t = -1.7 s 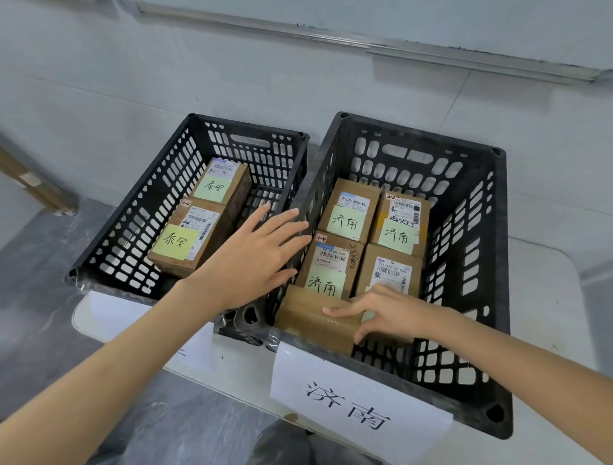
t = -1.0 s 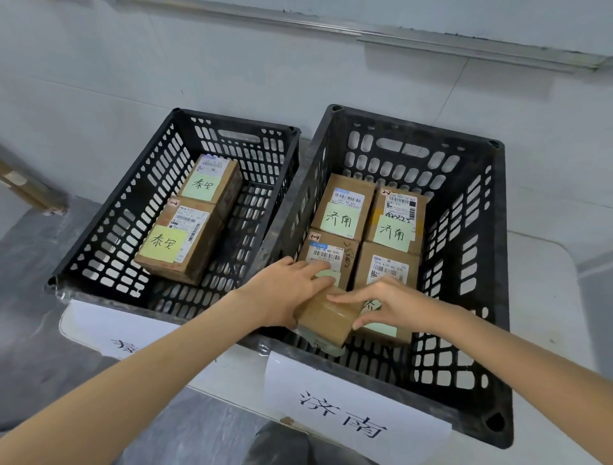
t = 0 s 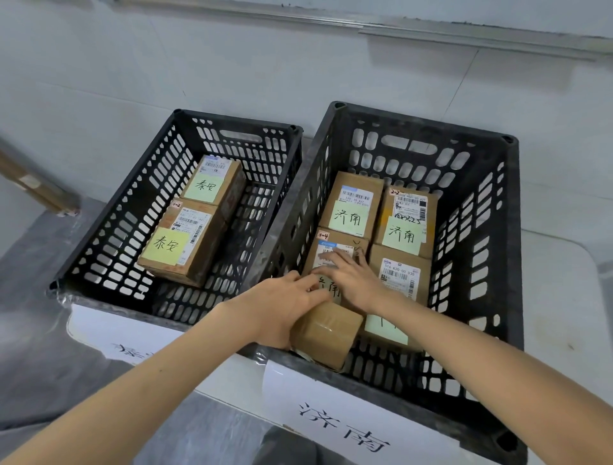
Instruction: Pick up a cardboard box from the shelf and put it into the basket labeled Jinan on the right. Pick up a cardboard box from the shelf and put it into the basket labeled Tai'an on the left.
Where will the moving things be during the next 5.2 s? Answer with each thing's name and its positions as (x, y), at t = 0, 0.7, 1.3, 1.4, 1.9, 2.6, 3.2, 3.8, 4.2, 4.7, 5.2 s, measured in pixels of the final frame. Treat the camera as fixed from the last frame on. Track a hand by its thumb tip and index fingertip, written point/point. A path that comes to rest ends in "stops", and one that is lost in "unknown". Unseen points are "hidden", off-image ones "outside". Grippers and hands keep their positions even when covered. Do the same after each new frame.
plain brown taped cardboard box: (326, 334) (328, 339) (330, 336) (329, 336) (325, 339) (312, 356) hidden hidden hidden hidden hidden
left hand: (295, 340)/(333, 291) (290, 330)/(331, 301) (309, 325)/(321, 325) (310, 325)/(318, 324) (312, 328)/(326, 321) (214, 176)/(195, 128) unknown
right hand: (346, 280)/(312, 267) (334, 304)/(314, 276) (341, 299)/(311, 276) (339, 300)/(311, 276) (332, 302)/(317, 272) (298, 167)/(305, 115) unknown

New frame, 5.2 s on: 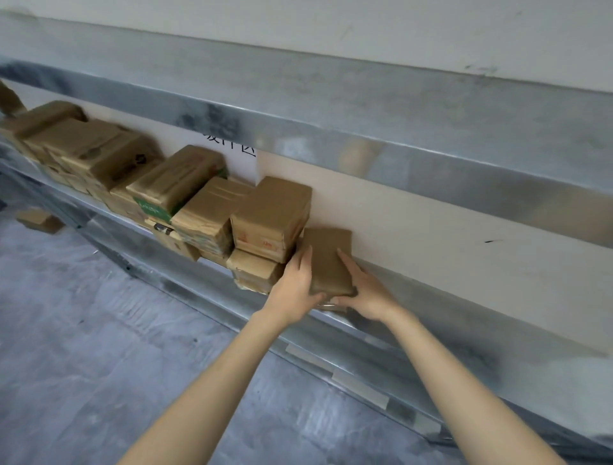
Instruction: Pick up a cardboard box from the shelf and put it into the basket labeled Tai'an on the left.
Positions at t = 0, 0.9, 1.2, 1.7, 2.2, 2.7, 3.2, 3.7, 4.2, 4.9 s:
cardboard box with green Tai'an note and beige label: (327, 263) (370, 274) (488, 366) hidden hidden hidden hidden hidden hidden hidden
left hand: (328, 295)/(306, 245) (342, 252)/(317, 233) (479, 390)/(471, 317) unknown
right hand: (329, 300)/(340, 248) (361, 282)/(426, 256) (536, 457)/(600, 396) unknown

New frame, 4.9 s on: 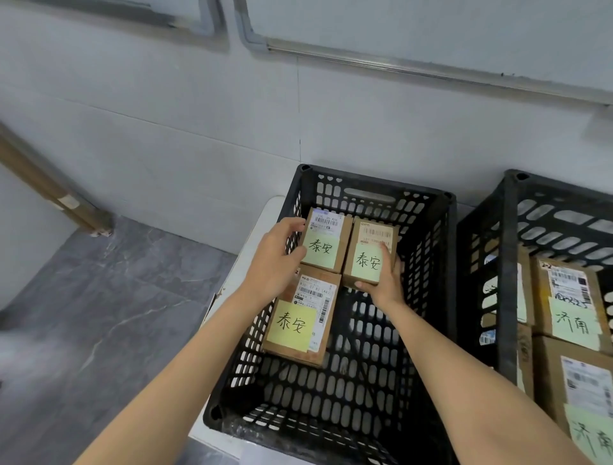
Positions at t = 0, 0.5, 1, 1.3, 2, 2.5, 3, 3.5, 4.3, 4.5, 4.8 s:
cardboard box with green Tai'an note and beige label: (371, 254) (371, 257) (373, 276) stops
left hand: (299, 245)/(304, 218) (297, 250)/(307, 225) (298, 224)/(284, 176) (256, 262)/(216, 181) unknown
right hand: (359, 287)/(381, 244) (368, 279)/(383, 242) (388, 244)/(413, 197) (351, 279)/(383, 182) unknown

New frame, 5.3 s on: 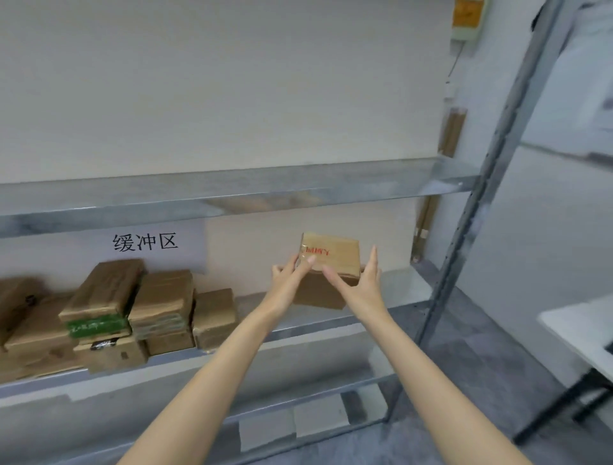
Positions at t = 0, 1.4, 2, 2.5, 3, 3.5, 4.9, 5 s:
cardboard box with green Tai'an note and white-yellow label: (327, 268) outside outside outside outside outside outside outside
left hand: (315, 256)/(309, 251) outside outside outside outside outside outside outside
right hand: (322, 269)/(374, 244) outside outside outside outside outside outside outside

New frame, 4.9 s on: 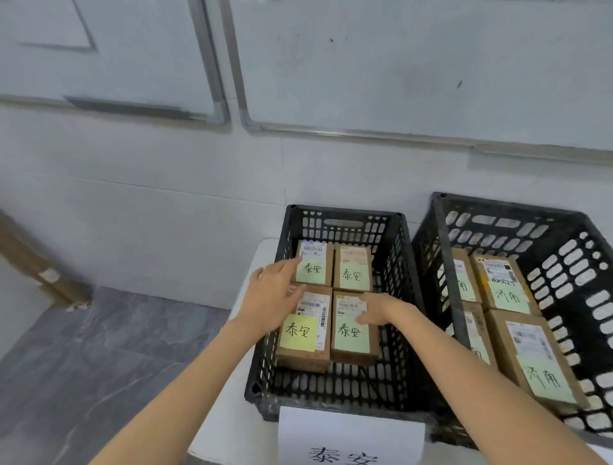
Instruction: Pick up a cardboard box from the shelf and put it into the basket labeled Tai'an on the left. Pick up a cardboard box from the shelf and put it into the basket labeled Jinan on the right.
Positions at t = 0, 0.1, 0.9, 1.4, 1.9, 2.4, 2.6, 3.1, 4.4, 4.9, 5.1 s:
right hand: (356, 321)/(359, 299) (349, 305)/(354, 283) outside unknown

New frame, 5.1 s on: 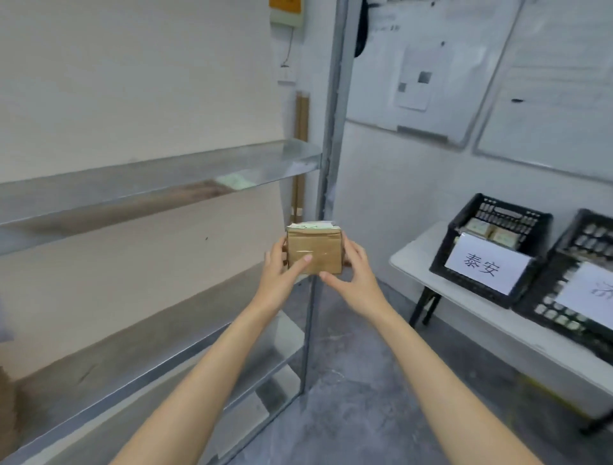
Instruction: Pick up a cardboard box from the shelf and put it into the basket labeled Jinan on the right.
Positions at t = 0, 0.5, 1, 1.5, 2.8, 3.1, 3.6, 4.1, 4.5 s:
small cardboard box with green Jinan note: (314, 249) (492, 249) (612, 258) outside outside outside outside outside outside
left hand: (312, 254)/(294, 232) (490, 280)/(466, 236) (612, 281)/(590, 243) outside outside outside outside (608, 259)/(612, 255) (606, 274)/(610, 273)
right hand: (319, 273)/(338, 231) (492, 278)/(531, 252) (609, 292)/outside outside outside outside outside outside outside

